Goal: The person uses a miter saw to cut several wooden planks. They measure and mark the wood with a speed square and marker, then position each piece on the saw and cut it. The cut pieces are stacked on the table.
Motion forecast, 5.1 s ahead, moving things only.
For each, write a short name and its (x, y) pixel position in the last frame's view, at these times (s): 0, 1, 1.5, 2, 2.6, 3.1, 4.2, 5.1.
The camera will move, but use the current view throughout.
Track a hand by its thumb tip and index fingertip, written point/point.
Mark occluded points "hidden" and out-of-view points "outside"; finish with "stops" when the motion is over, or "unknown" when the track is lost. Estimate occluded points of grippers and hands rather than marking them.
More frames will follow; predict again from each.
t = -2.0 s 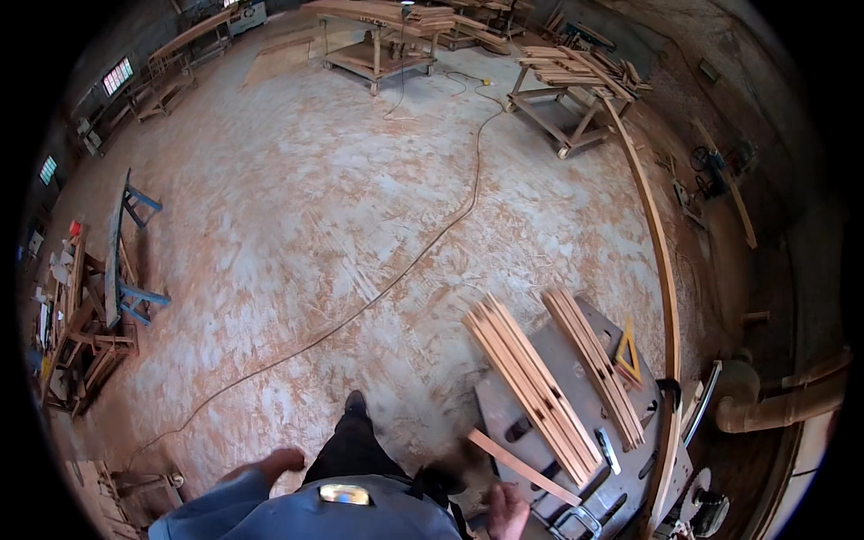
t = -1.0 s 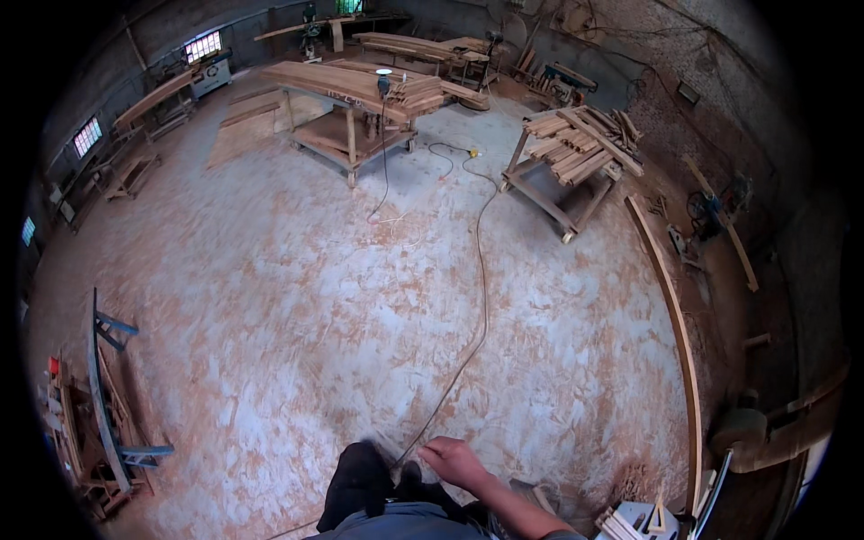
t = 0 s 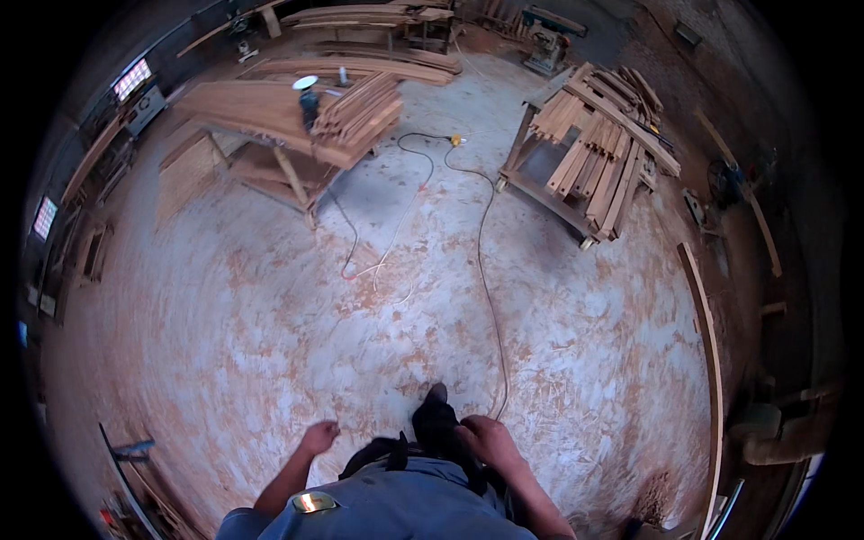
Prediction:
left hand: (335, 430)/(333, 427) (431, 156)/(432, 154) (448, 94)/(445, 94) (443, 76)/(438, 76) (451, 56)/(445, 58) (423, 39)/(418, 42) (400, 32)/(394, 39) (400, 28)/(392, 32)
right hand: (458, 428)/(462, 423) (467, 138)/(467, 144) (481, 74)/(482, 78) (468, 75)/(469, 79) (477, 65)/(478, 69) (465, 43)/(466, 47) (404, 26)/(404, 30) (402, 27)/(401, 26)

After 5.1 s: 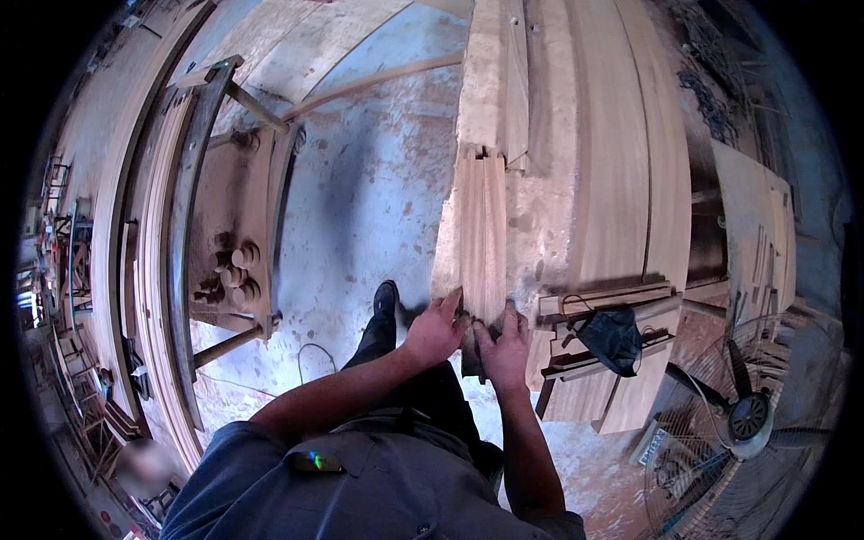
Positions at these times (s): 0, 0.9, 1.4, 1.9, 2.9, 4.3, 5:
bundle of short notched wooden rails: (468, 248) (343, 320) (265, 240) (222, 162) outside outside outside
bundle of short mitered wooden rails: (493, 254) (479, 260) (495, 244) (476, 201) (422, 9) outside outside
left hand: (464, 319)/(455, 290) (372, 347)/(387, 313) (277, 290)/(264, 269) (245, 210)/(236, 200) (265, 27)/(257, 33) outside outside
right hand: (475, 325)/(510, 302) (417, 371)/(437, 316) (478, 320)/(534, 321) (456, 274)/(483, 279) (419, 27)/(446, 31) outside outside

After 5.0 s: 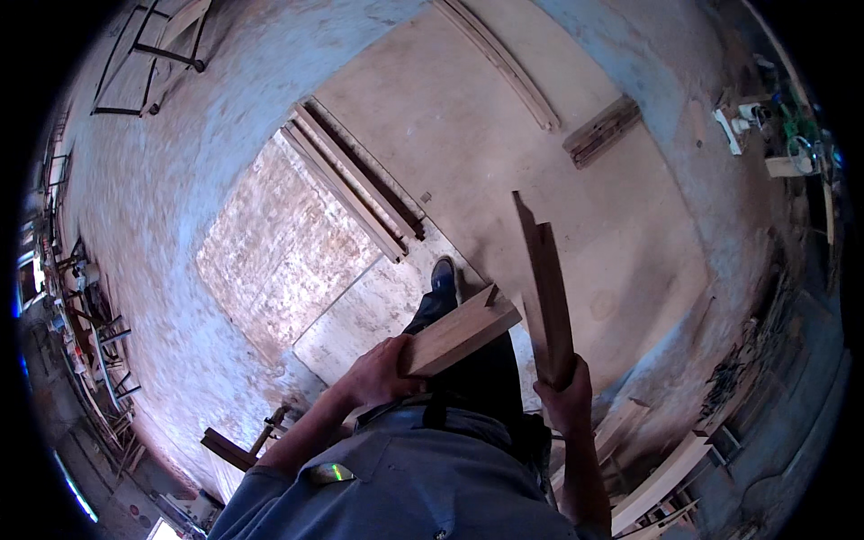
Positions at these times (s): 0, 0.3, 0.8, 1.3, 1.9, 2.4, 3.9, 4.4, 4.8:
bundle of short notched wooden rails: (439, 346) (449, 317) (498, 214) (510, 120) (424, 20) (342, 6) outside (354, 6) (357, 4)
bundle of short mitered wooden rails: (545, 305) (550, 278) (599, 213) (602, 162) (496, 80) (329, 80) (275, 37) (277, 33) (280, 33)
left hand: (421, 386)/(410, 344) (429, 356)/(421, 314) (484, 243)/(468, 214) (486, 127)/(481, 118) outside/(413, 18) outside outside/(358, 4) (362, 9)/(357, 18) (365, 10)/(361, 14)
right hand: (535, 385)/(569, 355) (546, 361)/(577, 329) (595, 289)/(615, 260) (601, 226)/(610, 211) (437, 52)/(452, 116) (269, 57)/(280, 89) (259, 18)/(245, 30) (262, 14)/(247, 29) (265, 14)/(249, 29)

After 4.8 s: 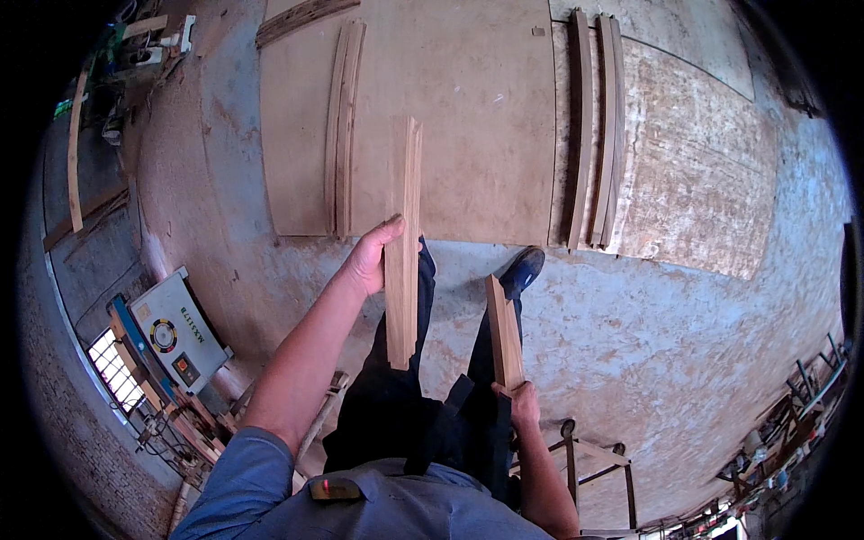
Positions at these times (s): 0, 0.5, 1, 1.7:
bundle of short notched wooden rails: (402, 244) (397, 244) (390, 243) (385, 237)
left hand: (402, 217)/(414, 226) (395, 217)/(409, 226) (378, 213)/(408, 223) (362, 211)/(407, 216)

